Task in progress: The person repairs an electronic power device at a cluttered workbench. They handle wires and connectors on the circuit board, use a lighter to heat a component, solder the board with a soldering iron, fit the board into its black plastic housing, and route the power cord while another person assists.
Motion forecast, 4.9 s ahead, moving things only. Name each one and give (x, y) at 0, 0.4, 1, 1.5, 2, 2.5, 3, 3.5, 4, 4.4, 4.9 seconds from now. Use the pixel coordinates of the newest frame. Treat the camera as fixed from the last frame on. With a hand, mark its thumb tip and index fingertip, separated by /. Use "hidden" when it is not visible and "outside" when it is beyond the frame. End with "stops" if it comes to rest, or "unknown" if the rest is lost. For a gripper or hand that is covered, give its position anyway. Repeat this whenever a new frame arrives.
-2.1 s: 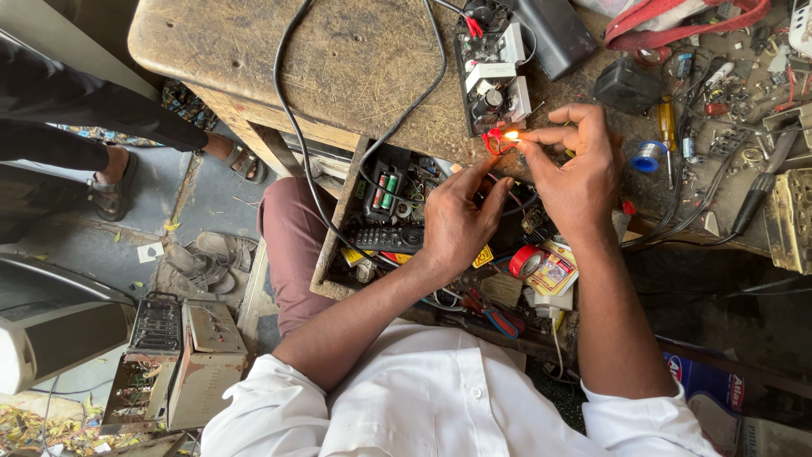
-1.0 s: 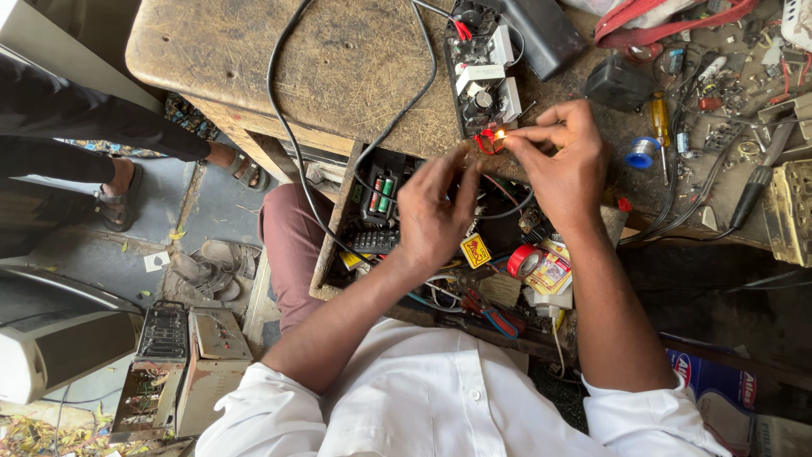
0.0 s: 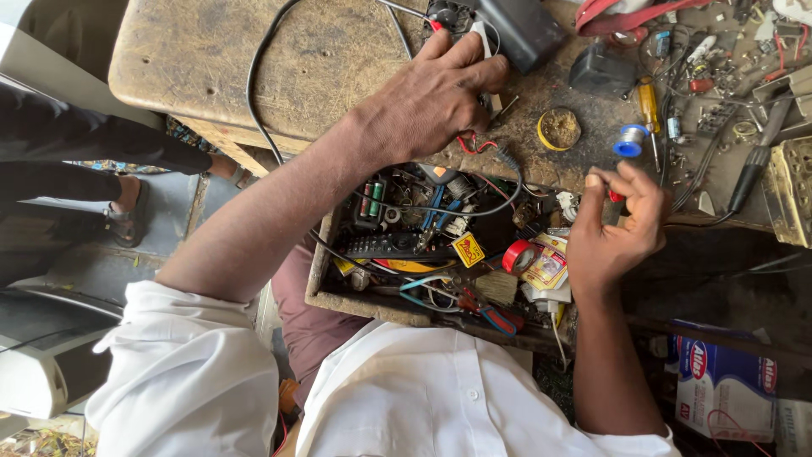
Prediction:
matchstick: (589, 174) (583, 188) (583, 199) hidden hidden hidden hidden hidden hidden hidden hidden
circuit board with heat sinks and red wires: (467, 61) (468, 63) (468, 62) (467, 64) (461, 136) stops
black power cord with two-pin connector: (261, 127) (261, 127) (261, 127) (261, 127) (261, 127) (261, 127) (261, 127) (285, 226) (245, 254) (208, 229) (256, 220)
left hand: (469, 130)/(480, 137) (464, 138)/(478, 140) (464, 142)/(504, 126) (466, 143)/(481, 138) (424, 156)/(414, 115) (375, 198)/(348, 165) (297, 149)/(210, 124) (326, 225)/(327, 218) (252, 208)/(270, 202) (182, 205)/(202, 206) (465, 303)/(451, 237)
right hand: (597, 178)/(620, 172) (586, 194)/(604, 186) (586, 205)/(603, 202) (601, 221)/(638, 215) (524, 216)/(552, 191) (503, 223)/(544, 191) (577, 251)/(610, 241) (537, 272)/(560, 261) (447, 274)/(471, 226) (510, 246)/(514, 235) (453, 270)/(463, 271)

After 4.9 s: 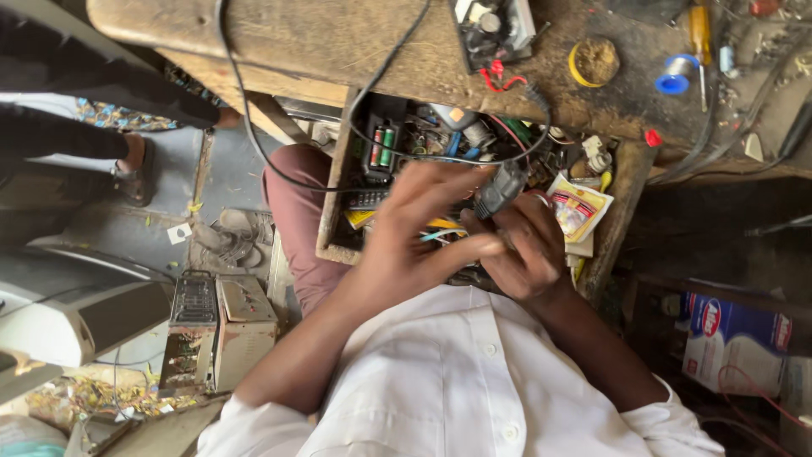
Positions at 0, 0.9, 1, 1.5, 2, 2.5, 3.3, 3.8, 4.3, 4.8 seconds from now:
black power cord with two-pin connector: (264, 155) (289, 159) stops
left hand: (486, 250)/(473, 179) (500, 235)/(532, 208) (500, 232)/(530, 208) (498, 225)/(526, 201) (499, 221)/(528, 199) (506, 229)/(516, 199) (504, 221)/(521, 193) stops
right hand: (472, 218)/(483, 217) (507, 235)/(537, 219) (506, 231)/(534, 219) (504, 225)/(527, 210) (501, 223)/(530, 210) (509, 225)/(524, 194) (504, 224)/(527, 199) (500, 222)/(524, 203) stops

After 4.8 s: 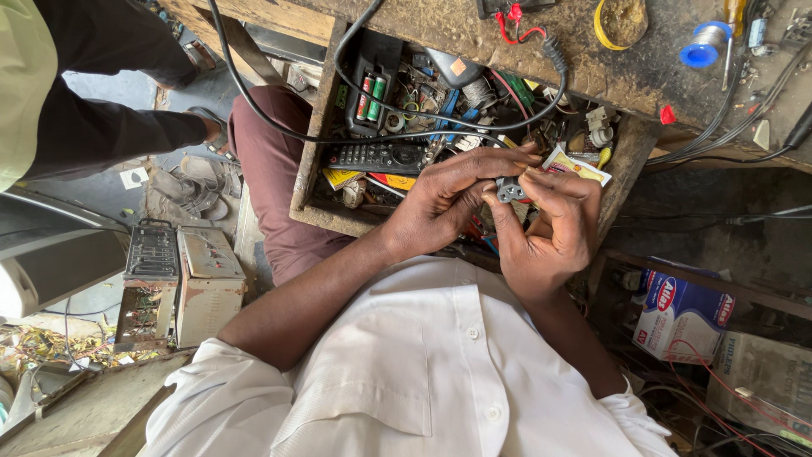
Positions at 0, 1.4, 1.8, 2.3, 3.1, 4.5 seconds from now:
black power cord with two-pin connector: (256, 110) (257, 112) (259, 112) (255, 115) hidden outside
left hand: (496, 192)/(524, 168) (494, 195)/(522, 171) (496, 194)/(522, 170) (497, 196)/(523, 172) (451, 170)/(467, 142) (350, 141)/(331, 109)
right hand: (490, 193)/(525, 180) (490, 193)/(524, 180) (491, 194)/(527, 181) (493, 196)/(530, 183) (553, 233)/(691, 166) outside

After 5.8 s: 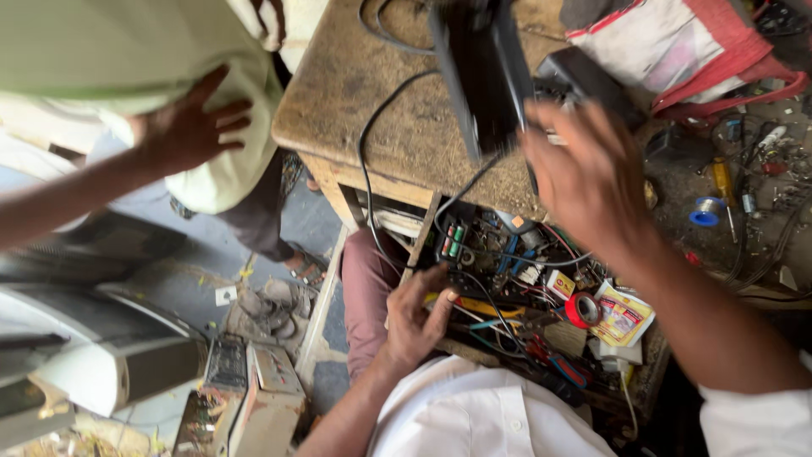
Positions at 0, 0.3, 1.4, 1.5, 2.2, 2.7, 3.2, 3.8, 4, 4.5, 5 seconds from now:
circuit board with heat sinks and red wires: (546, 108) (546, 108) (560, 131) (561, 129) (553, 170) (555, 179) (555, 179) (555, 179) (555, 179) (546, 155) (567, 149)
black plastic housing half: (480, 70) (453, 230) (460, 213) (470, 205) (444, 169) (443, 175) (453, 167) (465, 154) stops
small black plastic end panel with wire: hidden hidden hidden hidden (548, 109) (547, 108) (548, 97) (554, 99) (566, 94) (556, 104) (556, 104)
left hand: (457, 292)/(446, 268) (420, 258)/(453, 220) (419, 189)/(477, 178) (429, 179)/(487, 171) (400, 151)/(453, 138) (397, 152)/(455, 138) (411, 137)/(467, 135) (427, 118)/(483, 125) (427, 118)/(484, 123) (409, 118)/(486, 116) (410, 126)/(481, 127)
right hand: (531, 148)/(530, 139) (511, 287)/(499, 269) (534, 155)/(600, 89) (539, 155)/(608, 87) (532, 198)/(600, 118) (551, 122)/(553, 92) (557, 107)/(555, 86) (558, 111)/(563, 96) (568, 106)/(577, 96) (517, 170)/(579, 90) (542, 167)/(613, 95)

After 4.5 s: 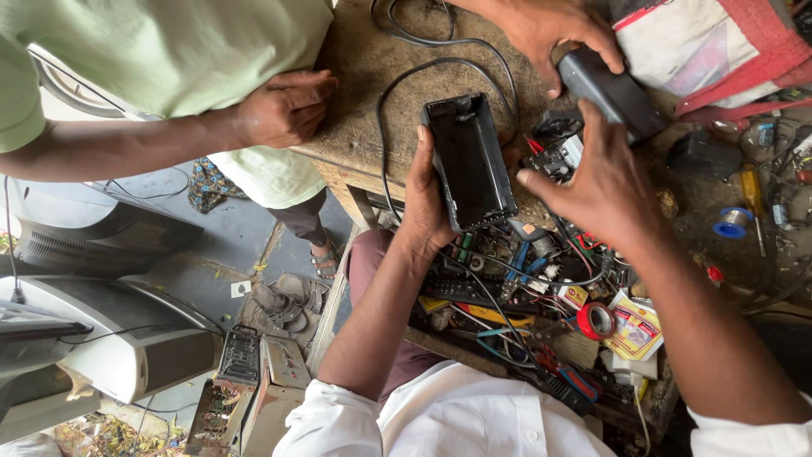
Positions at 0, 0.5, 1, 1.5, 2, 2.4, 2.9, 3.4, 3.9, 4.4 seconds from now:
circuit board with heat sinks and red wires: (558, 163) (581, 156) (552, 157) (528, 165) (517, 178) (511, 198) (512, 200) (504, 230) (505, 248) (497, 272)
black power cord with two-pin connector: (381, 127) (381, 127) (381, 127) (381, 127) (381, 127) (381, 127) (381, 127) (381, 127) (381, 127) (354, 260)
black plastic housing half: (469, 161) (469, 166) (506, 179) (498, 181) (498, 184) (502, 192) (507, 197) (501, 224) (504, 243) (494, 270)
left hand: (415, 126)/(495, 122) (415, 135)/(490, 134) (473, 142)/(530, 137) (464, 149)/(520, 145) (465, 158)/(515, 150) (458, 167)/(507, 158) (483, 184)/(511, 174) (487, 232)/(501, 193) (505, 260)/(506, 204) (500, 252)/(474, 180)
right hand: (528, 178)/(594, 95) (554, 176)/(631, 100) (522, 163)/(606, 80) (501, 183)/(568, 109) (488, 195)/(559, 122) (486, 234)/(560, 153) (477, 247)/(562, 159) (568, 218)/(572, 162) (539, 162)/(552, 123) (472, 215)/(454, 212)

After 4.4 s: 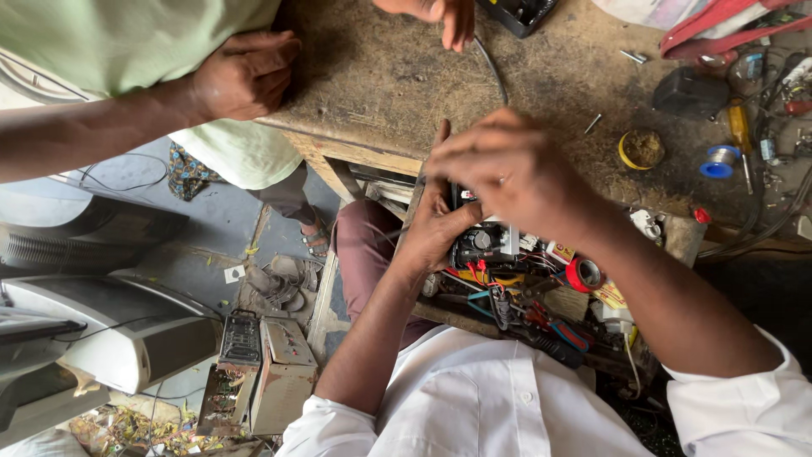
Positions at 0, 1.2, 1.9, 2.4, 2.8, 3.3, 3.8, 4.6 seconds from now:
circuit board with heat sinks and red wires: (485, 231) (486, 209) (490, 213) stops
black power cord with two-pin connector: (335, 228) (305, 143) stops
black plastic housing half: (482, 228) (484, 202) (488, 209) stops
small black plastic end panel with wire: hidden (549, 131) (483, 147) (482, 150) (486, 151) (487, 149) stops
right hand: (454, 172)/(434, 169) (575, 134)/(574, 122) (508, 150)/(508, 134) (522, 167)/(509, 147) (517, 170)/(505, 150) (517, 174)/(506, 151) (489, 168)/(492, 151) (497, 150)/(494, 154)

